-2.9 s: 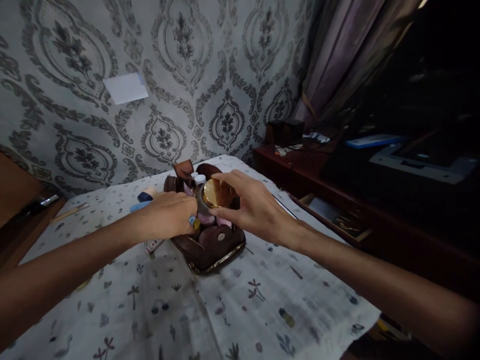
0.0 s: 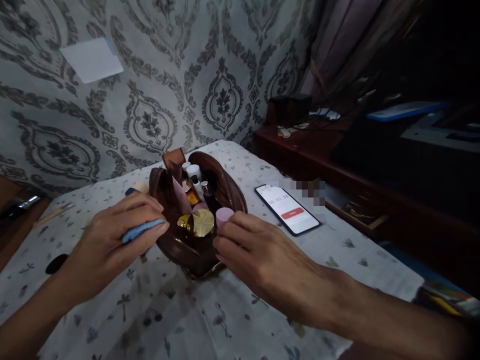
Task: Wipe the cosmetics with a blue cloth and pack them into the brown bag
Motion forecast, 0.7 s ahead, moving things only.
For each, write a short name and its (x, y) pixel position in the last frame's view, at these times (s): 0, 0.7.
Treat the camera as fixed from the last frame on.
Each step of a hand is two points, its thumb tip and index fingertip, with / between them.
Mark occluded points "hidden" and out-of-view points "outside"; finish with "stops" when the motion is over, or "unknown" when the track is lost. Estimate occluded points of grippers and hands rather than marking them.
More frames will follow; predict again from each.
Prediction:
blue cloth: (143, 230) (116, 243)
left hand: (163, 220)/(163, 231) (120, 223)/(127, 216)
right hand: (224, 254)/(223, 264) (230, 258)/(211, 256)

